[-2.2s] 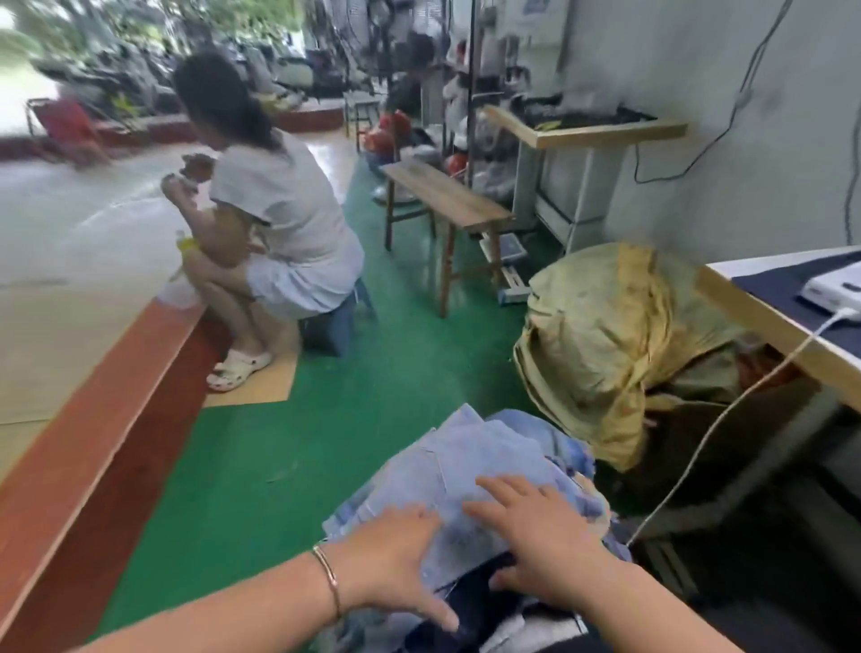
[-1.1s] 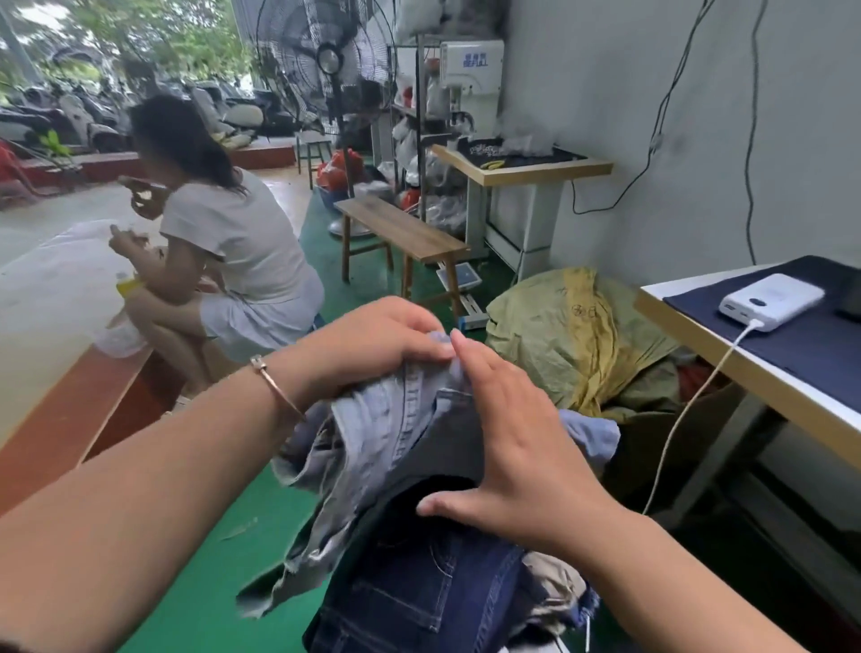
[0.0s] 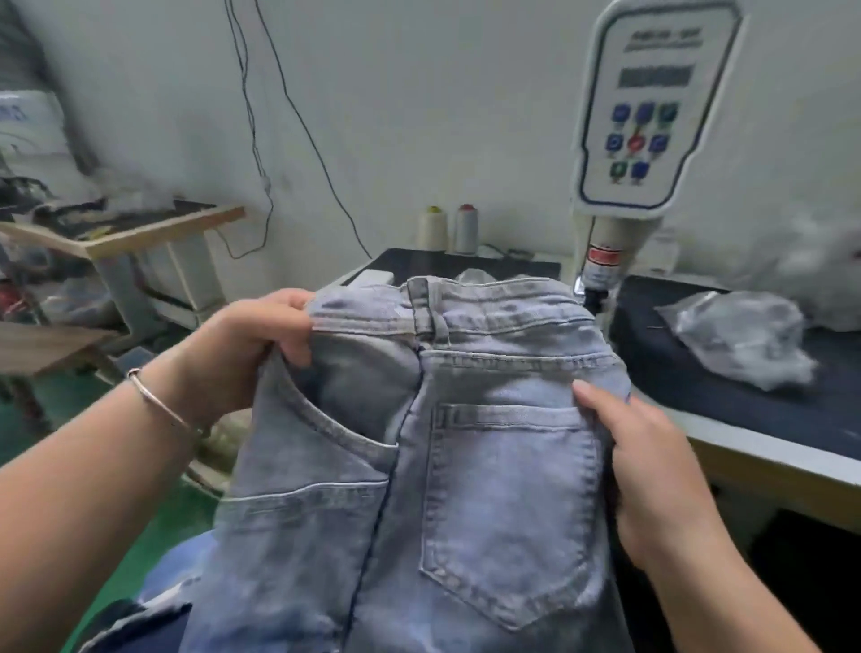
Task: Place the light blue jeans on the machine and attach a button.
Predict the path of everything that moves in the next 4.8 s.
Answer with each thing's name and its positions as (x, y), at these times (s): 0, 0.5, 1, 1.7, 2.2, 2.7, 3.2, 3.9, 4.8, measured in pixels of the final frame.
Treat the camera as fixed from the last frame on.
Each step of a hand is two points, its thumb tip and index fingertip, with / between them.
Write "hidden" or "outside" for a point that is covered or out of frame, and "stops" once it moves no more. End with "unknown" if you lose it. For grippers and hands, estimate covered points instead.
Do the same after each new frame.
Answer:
light blue jeans: (430, 471) (520, 435) (582, 492) (654, 456) (598, 470) (579, 499) (417, 371) (453, 407) (452, 408)
right hand: (565, 383)/(545, 382) (656, 481)/(613, 367) (656, 427)/(626, 414) (741, 342)/(690, 346) (724, 493)/(683, 462) (675, 481)/(659, 475) (778, 350)/(752, 339) (714, 358)/(719, 359) (741, 342)/(739, 346)

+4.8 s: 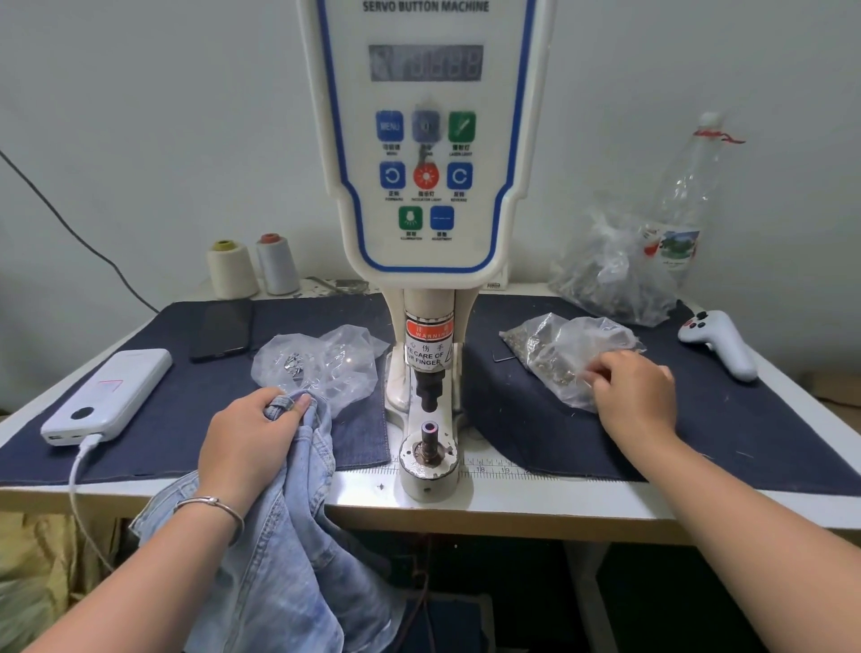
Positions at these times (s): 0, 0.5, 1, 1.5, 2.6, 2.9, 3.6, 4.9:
light blue jeans: (282, 545) (283, 531) (281, 553) (280, 553) (282, 554) (285, 551) (282, 561) (262, 528)
left hand: (302, 390)/(291, 422) (302, 390)/(290, 424) (300, 389)/(285, 425) (301, 389)/(285, 426) (301, 389)/(283, 426) (300, 388)/(286, 425) (283, 402)/(269, 426) (262, 392)/(263, 417)
right hand: (590, 370)/(589, 373) (533, 382)/(536, 377) (442, 417)/(434, 411) (431, 418)/(435, 422) (431, 416)/(421, 417) (434, 420)/(420, 415) (313, 428)/(291, 421) (319, 359)/(322, 349)

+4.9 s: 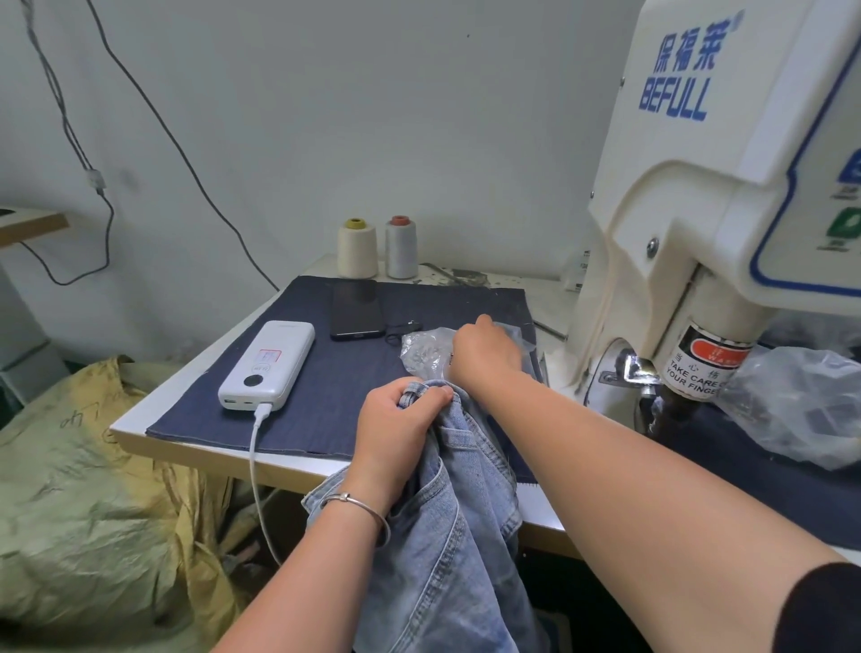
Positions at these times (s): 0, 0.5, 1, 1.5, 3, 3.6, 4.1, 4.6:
light blue jeans: (444, 532) (445, 535) (444, 535) (442, 536) (438, 542) (451, 553) stops
left hand: (448, 387)/(432, 411) (449, 386)/(431, 412) (448, 386)/(435, 404) (449, 387)/(435, 408) (448, 390)/(446, 401) (457, 392)/(454, 390) stops
right hand: (469, 354)/(466, 343) (464, 351)/(452, 353) (464, 346)/(455, 342) (462, 344)/(454, 340) (767, 470)/(760, 474) (750, 478)/(751, 471) (751, 480)/(742, 475) (771, 481)/(772, 474)

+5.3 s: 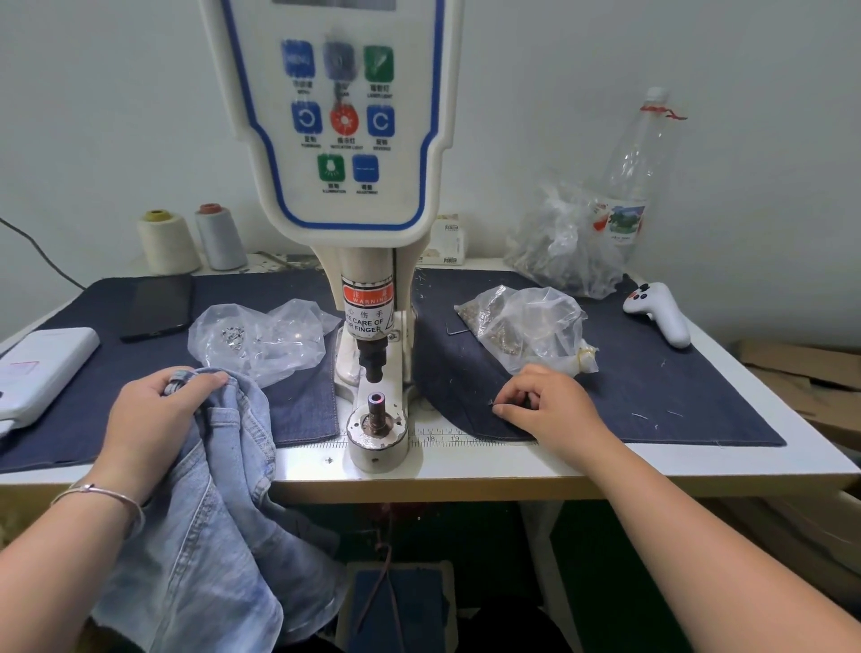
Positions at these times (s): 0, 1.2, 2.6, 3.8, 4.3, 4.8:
light blue jeans: (222, 525) (214, 534) outside (403, 537) (386, 511) (389, 509)
small metal button tack: (491, 403) (373, 396) hidden hidden hidden hidden
left hand: (224, 372)/(222, 383) (221, 371)/(221, 389) outside/(357, 619) (329, 401)/(319, 424) (350, 425)/(329, 437) (340, 396)/(339, 416)
right hand: (493, 406)/(494, 409) (373, 393)/(374, 394) outside/(355, 634) (425, 396)/(415, 419) (438, 363)/(449, 392) (447, 370)/(465, 392)

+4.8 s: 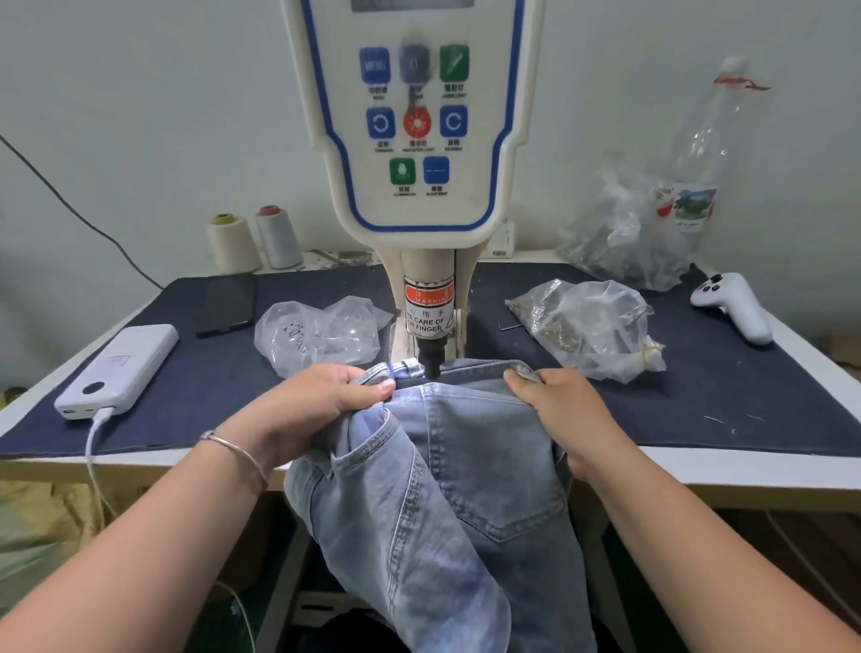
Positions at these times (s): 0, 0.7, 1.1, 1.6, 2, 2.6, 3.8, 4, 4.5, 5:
light blue jeans: (447, 505) (446, 502) (456, 505) (455, 512) (448, 508) (450, 507) (449, 524) (428, 551) outside outside
small metal button cap: hidden hidden hidden hidden hidden hidden (397, 403) (378, 438) outside hidden
left hand: (398, 392)/(396, 411) (400, 371)/(374, 405) (404, 376)/(377, 410) (402, 385)/(355, 424) (401, 386)/(362, 428) (401, 388)/(358, 427) (368, 375)/(331, 429) (366, 406)/(353, 447) outside/(407, 566) outside/(385, 644)
right hand: (503, 367)/(522, 391) (479, 384)/(484, 416) (491, 386)/(533, 420) (496, 390)/(532, 423) (498, 391)/(529, 425) (497, 391)/(530, 426) (460, 393)/(445, 406) (453, 424)/(430, 432) (381, 589)/(390, 591) (545, 621)/(485, 581)

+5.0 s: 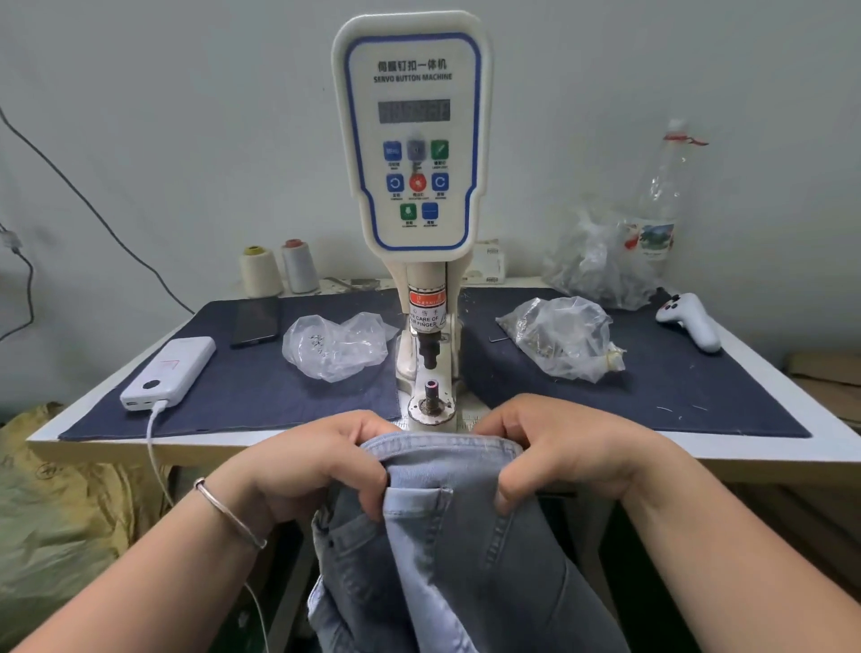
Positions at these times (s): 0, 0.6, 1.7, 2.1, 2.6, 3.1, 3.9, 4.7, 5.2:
light blue jeans: (444, 552) (420, 531) (354, 477) (353, 481) (352, 484) (354, 491) stops
left hand: (373, 518)/(394, 507) (405, 443)/(426, 447) (344, 373)/(327, 406) (344, 372)/(329, 405) (345, 373)/(325, 406) (344, 372)/(325, 399) (345, 375)/(323, 409) stops
right hand: (503, 508)/(464, 494) (411, 443)/(430, 450) (550, 354)/(555, 354) (555, 358)/(563, 357) (577, 341)/(573, 339) (491, 377)/(491, 374) (544, 380)/(537, 378) (551, 390)/(542, 394) (557, 394)/(558, 401)

